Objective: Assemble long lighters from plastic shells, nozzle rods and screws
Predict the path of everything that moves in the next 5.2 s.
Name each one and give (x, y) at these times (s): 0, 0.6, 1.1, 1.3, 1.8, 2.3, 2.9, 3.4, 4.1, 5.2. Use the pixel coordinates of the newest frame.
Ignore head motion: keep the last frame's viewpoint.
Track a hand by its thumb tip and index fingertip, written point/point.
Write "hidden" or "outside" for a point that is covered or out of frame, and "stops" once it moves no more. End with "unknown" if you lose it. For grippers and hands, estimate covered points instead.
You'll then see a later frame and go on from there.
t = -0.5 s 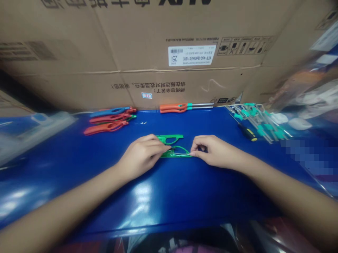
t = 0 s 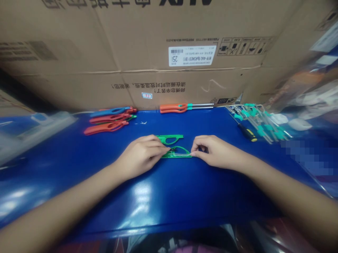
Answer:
green lighter shell half with nozzle rod: (173, 153) (175, 153) (174, 154) (174, 156) (169, 156) (169, 157) (175, 157) stops
left hand: (165, 153)/(173, 151) (167, 158)/(174, 151) (168, 160)/(175, 155) (170, 162)/(179, 155) (171, 163)/(177, 142) (171, 162)/(177, 146) (173, 162)/(182, 152) (173, 163)/(182, 156) (170, 164)/(179, 158) (170, 165)/(176, 157)
right hand: (192, 153)/(194, 155) (194, 153)/(196, 156) (192, 154)/(189, 152) (186, 153)/(180, 150) (186, 164)/(173, 154) (184, 157)/(174, 152) (184, 152)/(189, 156) (183, 151)/(191, 156) (189, 160)/(189, 158) (198, 160)/(192, 159)

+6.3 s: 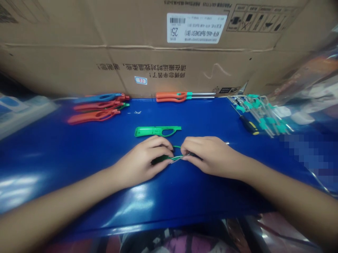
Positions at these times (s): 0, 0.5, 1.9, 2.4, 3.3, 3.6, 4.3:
right hand: (185, 157)/(186, 157) (183, 155)/(180, 157) (185, 162)/(180, 161) (182, 162)/(179, 160) (183, 160)/(182, 159) (185, 162)/(182, 161) (186, 159)/(180, 162)

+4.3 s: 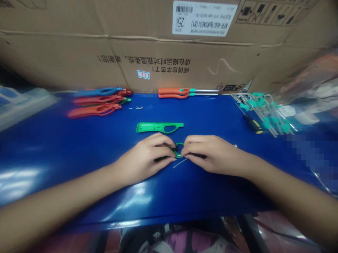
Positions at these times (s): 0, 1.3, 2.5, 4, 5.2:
left hand: (173, 158)/(178, 160) (173, 158)/(176, 159) (172, 155)/(175, 153) (170, 154)/(180, 150) (169, 153)/(177, 147)
right hand: (188, 156)/(182, 159) (191, 157)/(188, 161) (195, 146)/(194, 149) (195, 144)/(196, 146) (195, 145)/(199, 147)

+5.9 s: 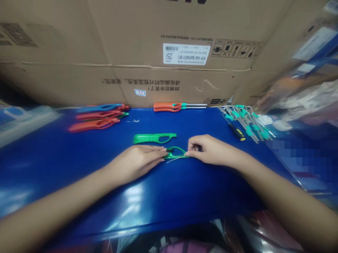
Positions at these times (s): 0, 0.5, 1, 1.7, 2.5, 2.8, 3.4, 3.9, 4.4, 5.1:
green lighter shell half with nozzle rod: (171, 154) (170, 155) (170, 155) (170, 155) (170, 155) (167, 155) (164, 158) (162, 159) (163, 159) (167, 159)
small teal plastic trigger: hidden hidden hidden (192, 134) (189, 138) (187, 135) (175, 156) (173, 157) (173, 157) (174, 160)
right hand: (186, 154)/(191, 155) (233, 115)/(227, 113) unknown

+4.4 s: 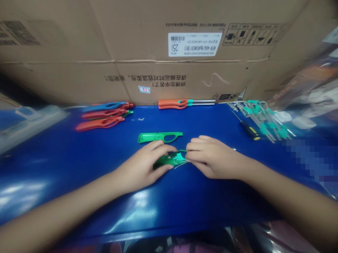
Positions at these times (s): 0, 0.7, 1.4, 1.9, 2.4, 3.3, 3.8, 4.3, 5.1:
green lighter shell half with nozzle rod: (169, 160) (173, 160) (177, 159) (177, 158) (178, 155) (175, 156) (177, 157) (176, 158) (174, 165)
clear gas cartridge: hidden hidden hidden hidden hidden hidden (246, 112) (187, 140) (175, 155)
left hand: (171, 165)/(178, 153) (172, 167)/(182, 158) (172, 166)/(184, 158) (170, 163)/(181, 156) (169, 162)/(181, 155) (165, 162)/(177, 154) (166, 164)/(178, 157) (174, 165)/(182, 143) (172, 160)/(180, 150)
right hand: (190, 160)/(194, 166) (187, 159)/(188, 163) (192, 149)/(191, 150) (238, 116)/(234, 113) (234, 111)/(229, 105) (240, 111)/(235, 115) (243, 116)/(241, 116) (192, 142)/(191, 142) (185, 153)/(184, 154)

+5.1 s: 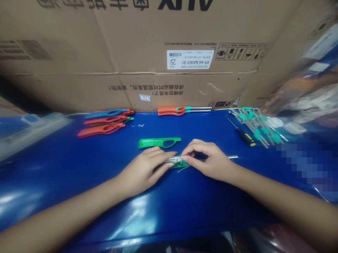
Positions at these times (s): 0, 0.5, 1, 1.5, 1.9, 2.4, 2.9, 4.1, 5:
clear gas cartridge: (174, 160) (166, 155) (165, 157) (166, 160) (167, 161) (167, 161) (168, 162) (169, 161) (170, 160)
left hand: (171, 165)/(178, 155) (169, 159)/(174, 153) (171, 159)/(175, 160) (175, 161)/(177, 164) (176, 162)/(178, 166) (175, 163)/(178, 165) (176, 165)/(180, 167) (177, 162)/(180, 163) (178, 161)/(181, 164)
right hand: (183, 157)/(182, 159) (184, 172)/(183, 172) (184, 163)/(185, 164) (182, 163)/(182, 165) (182, 165)/(182, 167) (183, 163)/(182, 166) (183, 163)/(184, 167) (182, 160)/(184, 161) (182, 159)/(184, 161)

